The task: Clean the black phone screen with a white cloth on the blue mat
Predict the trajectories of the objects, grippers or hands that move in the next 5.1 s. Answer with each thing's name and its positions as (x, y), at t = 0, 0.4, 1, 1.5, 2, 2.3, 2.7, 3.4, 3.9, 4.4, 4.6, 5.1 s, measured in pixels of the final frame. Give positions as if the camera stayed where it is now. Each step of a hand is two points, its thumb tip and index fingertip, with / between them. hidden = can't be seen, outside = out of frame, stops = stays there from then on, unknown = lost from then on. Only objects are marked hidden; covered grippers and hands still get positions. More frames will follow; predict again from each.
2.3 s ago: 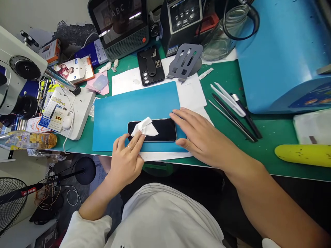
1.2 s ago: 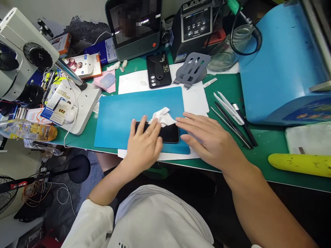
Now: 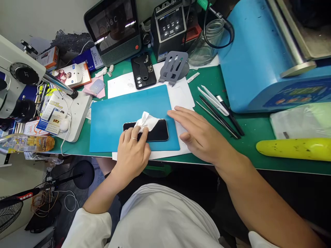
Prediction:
white cloth: (147, 123) (155, 130) (160, 115) (126, 126) (129, 133) (130, 130) (134, 139) (132, 127) (153, 125) (143, 132) (153, 133) (154, 134)
left hand: (144, 141)/(147, 128) (152, 152)/(156, 136) (153, 133)/(157, 120) (123, 140)/(126, 133) (143, 153)/(136, 130) (148, 149)/(140, 127) (153, 162)/(142, 137) (151, 145)/(139, 123) (177, 153)/(164, 123) (163, 157)/(155, 131) (170, 161)/(166, 135) (169, 161)/(168, 138)
right hand: (179, 139)/(165, 114) (185, 139)/(166, 113) (178, 140)/(164, 113) (175, 140)/(163, 115) (163, 140)/(161, 116) (162, 141)/(162, 113) (162, 141)/(163, 115) (162, 141)/(162, 114) (163, 147)/(164, 112) (162, 150)/(162, 113) stops

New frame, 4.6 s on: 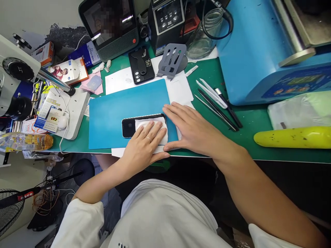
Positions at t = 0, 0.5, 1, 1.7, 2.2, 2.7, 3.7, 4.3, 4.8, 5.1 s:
white cloth: (152, 128) (152, 130) (152, 126) (148, 128) (150, 123) (141, 127) (132, 123) (130, 123) (156, 124) (132, 125)
left hand: (168, 156)/(164, 130) (167, 156)/(167, 133) (169, 150)/(164, 127) (171, 145)/(163, 126) (170, 137)/(162, 120) (155, 141)/(152, 123) (150, 140)/(141, 121) (154, 142)/(140, 119) (184, 157)/(168, 125) (159, 148)/(143, 120)
right hand: (160, 146)/(160, 108) (161, 146)/(161, 107) (160, 144)/(161, 107) (161, 137)/(162, 107) (162, 138)/(162, 107) (161, 139)/(161, 107) (161, 139)/(161, 108) (161, 140)/(161, 107) (163, 147)/(163, 106) (162, 145)/(162, 106)

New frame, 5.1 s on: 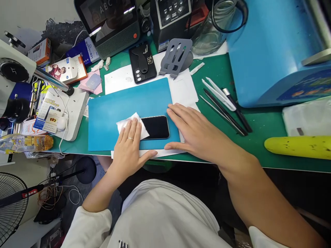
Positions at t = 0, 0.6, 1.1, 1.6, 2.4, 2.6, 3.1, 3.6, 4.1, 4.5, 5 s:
white cloth: (133, 127) (155, 125) (137, 124) (127, 139) (134, 119) (120, 128) (152, 130) (135, 123) (128, 135) (153, 129) (127, 137)
left hand: (160, 152)/(144, 122) (198, 177)/(166, 124) (168, 152)/(145, 119) (153, 168)/(135, 137) (163, 141)/(143, 116) (144, 145)/(129, 121) (181, 163)/(162, 129) (159, 147)/(144, 119) (155, 159)/(137, 130) (183, 158)/(162, 125) (156, 163)/(136, 132)
right hand: (163, 149)/(165, 108) (167, 136)/(164, 113) (166, 139)/(165, 108) (166, 138)/(165, 108) (169, 135)/(166, 107) stops

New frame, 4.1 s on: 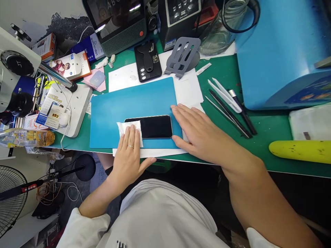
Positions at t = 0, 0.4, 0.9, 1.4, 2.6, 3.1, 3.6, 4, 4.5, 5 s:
white cloth: (130, 133) (156, 128) (129, 135) (131, 138) (153, 134) (150, 134) (156, 131) (140, 127) (157, 129) (129, 118)
left hand: (157, 158)/(140, 128) (186, 158)/(165, 125) (157, 162)/(138, 131) (160, 160)/(140, 132) (174, 164)/(165, 134) (164, 156)/(163, 135) (169, 151)/(168, 132) (157, 146)/(151, 123) (180, 163)/(168, 127) (146, 138)/(139, 113)

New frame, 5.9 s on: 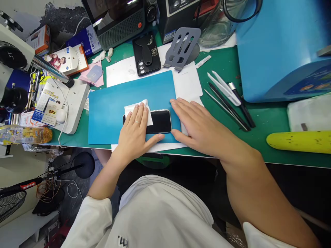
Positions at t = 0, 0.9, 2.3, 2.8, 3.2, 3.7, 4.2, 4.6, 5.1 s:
white cloth: (139, 113) (156, 117) (111, 124) (105, 120) stops
left hand: (166, 137)/(150, 107) (180, 140)/(169, 113) (111, 123)/(113, 121) (136, 136)/(131, 109) (134, 136)/(131, 112) (127, 137)/(128, 112) (128, 136)/(126, 110) (128, 136)/(128, 112) (127, 136)/(128, 113)

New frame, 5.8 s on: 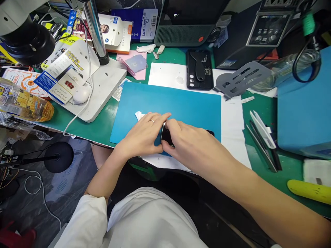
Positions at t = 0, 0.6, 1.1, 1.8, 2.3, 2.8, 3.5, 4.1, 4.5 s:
white cloth: (139, 116) (139, 116) (139, 116) (139, 116) (139, 116) (152, 117) (169, 118) (173, 117) (168, 114)
clear glass screen protector: (167, 135) (169, 135) (171, 135) (171, 134) (179, 134) (171, 129) (173, 117) (172, 112) (172, 108)
left hand: (162, 142)/(175, 118) (163, 142)/(176, 120) (164, 140)/(173, 129) (166, 139)/(174, 129) (169, 142)/(176, 120) (183, 122)/(175, 115) (159, 115)/(157, 117) (168, 109)/(167, 109) (163, 106)/(163, 108)
right hand: (170, 137)/(167, 134) (170, 138)/(169, 134) (170, 138)/(171, 134) (168, 139)/(172, 135) (195, 150)/(195, 120) (241, 144)/(229, 107) (226, 132)/(223, 110) (214, 125)/(210, 99) (212, 118)/(214, 93)

